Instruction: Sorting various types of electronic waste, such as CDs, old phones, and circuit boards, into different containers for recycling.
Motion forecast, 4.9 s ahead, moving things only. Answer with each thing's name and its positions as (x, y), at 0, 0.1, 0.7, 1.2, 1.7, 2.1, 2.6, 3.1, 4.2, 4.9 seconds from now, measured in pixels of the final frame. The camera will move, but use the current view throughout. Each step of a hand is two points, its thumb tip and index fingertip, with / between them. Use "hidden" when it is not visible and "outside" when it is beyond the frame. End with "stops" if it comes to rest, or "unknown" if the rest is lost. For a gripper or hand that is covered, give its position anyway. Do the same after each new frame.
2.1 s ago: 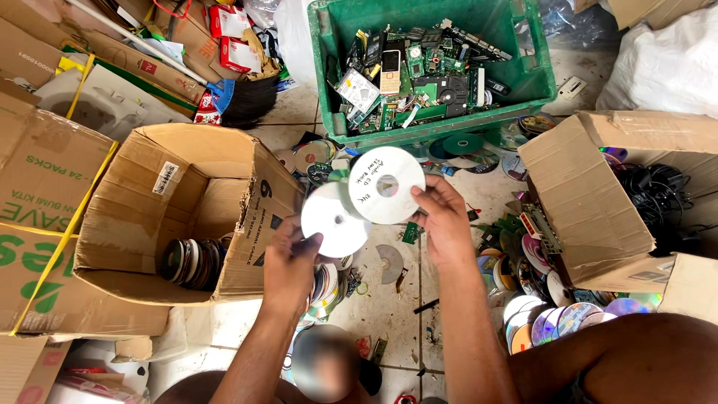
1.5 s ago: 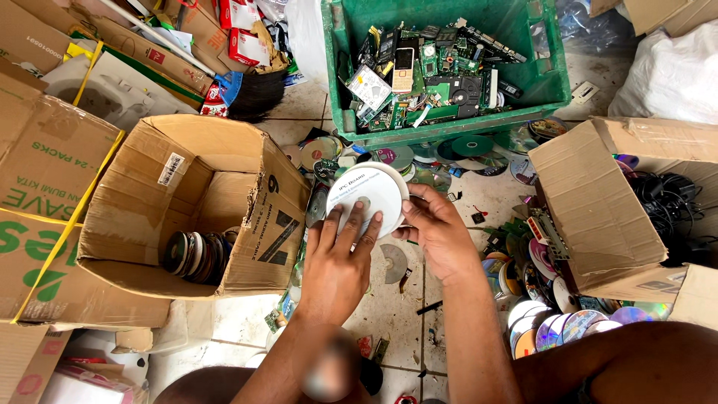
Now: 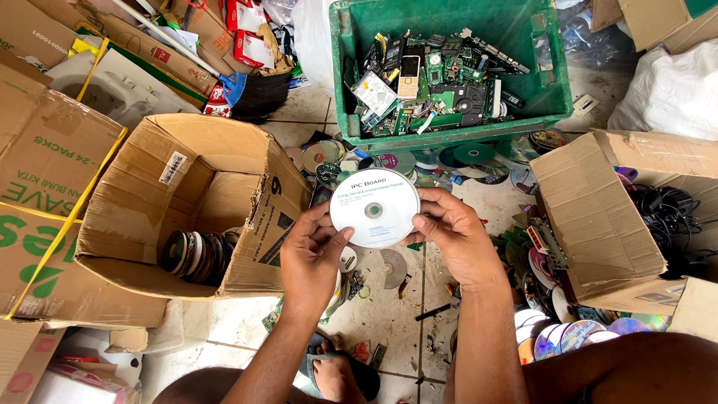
white CD printed IPC Board: (374, 209) (373, 209) (258, 226) (203, 246) (174, 245) (167, 248) stops
long green circuit board: (416, 231) (416, 231) (416, 231) (416, 231) (416, 231) (416, 231) (415, 225) (422, 211) (372, 226) (376, 229)
left hand: (348, 231)/(334, 202) (347, 232)/(333, 203) (411, 298)/(403, 267) unknown
right hand: (412, 217)/(407, 194) (412, 217)/(405, 195) (265, 224)/(256, 209) (197, 228)/(199, 223) (165, 248)/(168, 238) (364, 234)/(361, 229) (408, 248)/(400, 231) (422, 220)/(428, 215) (411, 225)/(407, 213) (414, 245)/(409, 241)

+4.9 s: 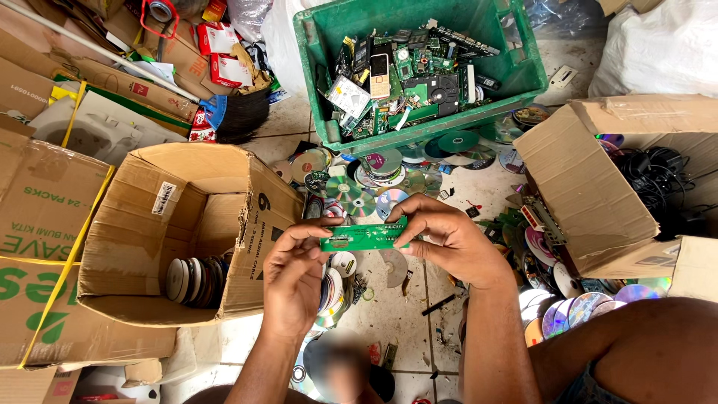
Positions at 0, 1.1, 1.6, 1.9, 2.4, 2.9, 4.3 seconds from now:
long green circuit board: (362, 237) (386, 117) (388, 51) stops
small dark circuit board: (412, 236) (412, 236) (412, 236) (412, 236) (412, 236) (412, 236) (409, 216)
left hand: (318, 253)/(325, 236) (372, 296)/(367, 259) unknown
right hand: (403, 247)/(397, 245) (398, 131)/(400, 131) (392, 58)/(398, 54) (404, 65)/(412, 64) (441, 267)/(438, 266) (429, 280)/(427, 276) (396, 220)/(406, 200)

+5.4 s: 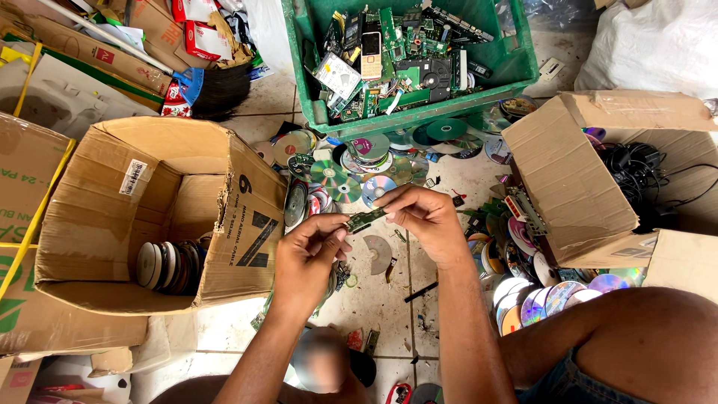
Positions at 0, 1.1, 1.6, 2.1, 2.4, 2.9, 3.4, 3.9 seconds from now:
small dark circuit board: (366, 219) (386, 94) (405, 48) hidden hidden hidden hidden hidden
tiny thin electronic component: (401, 236) (401, 236) (401, 236) (401, 236) (401, 236) (401, 236) (397, 243) (395, 220)
right hand: (385, 217)/(384, 208) (390, 95)/(398, 88) (396, 41)/(404, 35) (424, 208)/(421, 204) (410, 262)/(404, 255) (415, 246)/(405, 237) (403, 246)/(402, 242) (393, 225)/(396, 217)

